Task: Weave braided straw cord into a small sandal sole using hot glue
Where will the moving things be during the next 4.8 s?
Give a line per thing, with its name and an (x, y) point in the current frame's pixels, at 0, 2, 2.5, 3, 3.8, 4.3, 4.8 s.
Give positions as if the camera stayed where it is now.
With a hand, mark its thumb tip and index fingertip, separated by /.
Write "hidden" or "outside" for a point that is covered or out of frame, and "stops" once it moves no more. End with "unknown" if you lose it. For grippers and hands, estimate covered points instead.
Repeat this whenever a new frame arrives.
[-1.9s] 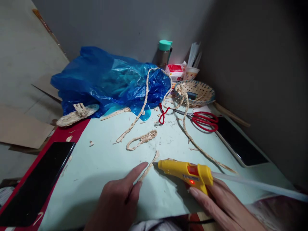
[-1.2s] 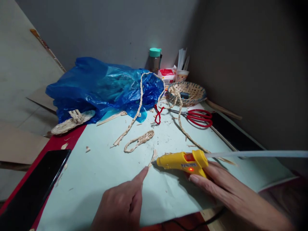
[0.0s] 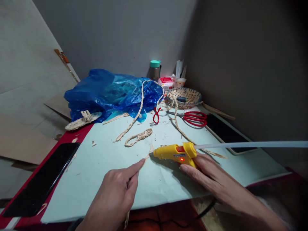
yellow hot glue gun: (177, 153) hidden hidden (172, 118) (173, 107) (175, 107) (176, 106)
short braided straw cord: (147, 157) (136, 110) stops
left hand: (136, 171)/(145, 159) (134, 110)/(134, 120) (136, 111)/(135, 122) stops

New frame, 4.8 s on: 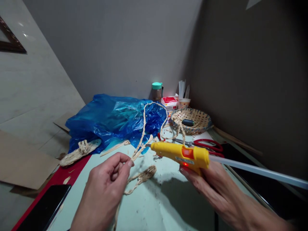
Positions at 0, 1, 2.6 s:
yellow hot glue gun: (184, 152) (187, 148) (188, 147)

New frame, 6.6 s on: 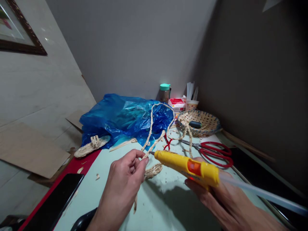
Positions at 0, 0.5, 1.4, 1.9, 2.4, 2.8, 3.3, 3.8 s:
yellow hot glue gun: (190, 168) (195, 141) (192, 147) (191, 149) (196, 153) (201, 156) stops
short braided straw cord: (148, 153) (146, 149) (127, 145) (122, 149) (110, 161) (146, 173) (155, 173) (170, 159)
left hand: (150, 157)/(147, 162) (146, 153)/(144, 160) (134, 141)/(131, 146) (128, 151)/(126, 151) (116, 162)/(117, 161) (151, 175)/(144, 172) (162, 176)/(149, 176) (151, 166)/(152, 171)
right hand: (189, 188)/(180, 175) (195, 146)/(191, 169) unknown

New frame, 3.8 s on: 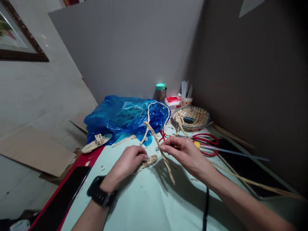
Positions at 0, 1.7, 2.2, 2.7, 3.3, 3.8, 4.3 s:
short braided straw cord: (160, 148) hidden hidden (146, 168) hidden hidden hidden
coiled straw sandal sole: (148, 162) (125, 156) (126, 158) (127, 158) (133, 159) (136, 158) (139, 161)
left hand: (147, 155)/(148, 160) (119, 143)/(122, 147) (121, 144)/(124, 150) (123, 144)/(124, 149) (131, 147)/(130, 152) (138, 151)/(138, 150) (143, 154)/(143, 152)

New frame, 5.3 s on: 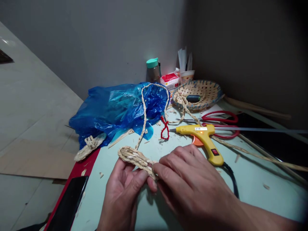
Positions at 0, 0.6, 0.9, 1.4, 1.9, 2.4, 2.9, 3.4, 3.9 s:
short braided straw cord: hidden hidden (164, 172) (166, 177) (169, 183) (171, 189) (162, 209) (169, 213) (152, 209)
coiled straw sandal sole: (138, 160) (139, 160) (126, 158) (118, 161) (134, 158) (133, 157) (141, 159) (153, 162) (169, 150)
left hand: (150, 163)/(145, 154) (152, 166)/(140, 150) (136, 161)/(122, 140) (126, 163)/(116, 141) (138, 163)/(132, 152) (134, 159)/(129, 151) (142, 162)/(137, 152) (150, 166)/(147, 167) (155, 171)/(155, 166)
right hand: (159, 172)/(152, 173) (162, 174)/(154, 175) (164, 180)/(155, 158) (165, 181)/(145, 174) (167, 187)/(146, 176) (166, 190)/(150, 178) (151, 174)/(150, 173) (146, 188)/(154, 175) (148, 168)/(158, 163)

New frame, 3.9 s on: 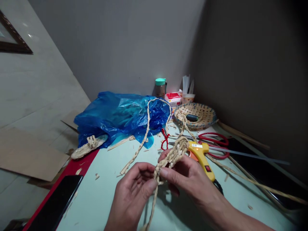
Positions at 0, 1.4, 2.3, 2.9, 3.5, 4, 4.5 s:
short braided straw cord: (153, 207) hidden (164, 210) (181, 197) (189, 201) (193, 186) (173, 158)
coiled straw sandal sole: (172, 158) (172, 172) (147, 159) (137, 158) (157, 170) (161, 174) (148, 160)
left hand: (159, 173)/(157, 171) (152, 184)/(157, 192) (153, 171)/(149, 167) (149, 168)/(147, 166) (158, 182)/(160, 183) (164, 181)/(165, 182) (159, 172)/(155, 170)
right hand: (155, 169)/(160, 168) (155, 179)/(162, 186) (160, 162)/(158, 160) (160, 184)/(154, 191) (160, 192)/(153, 213) (172, 187)/(163, 201) (160, 170)/(162, 175)

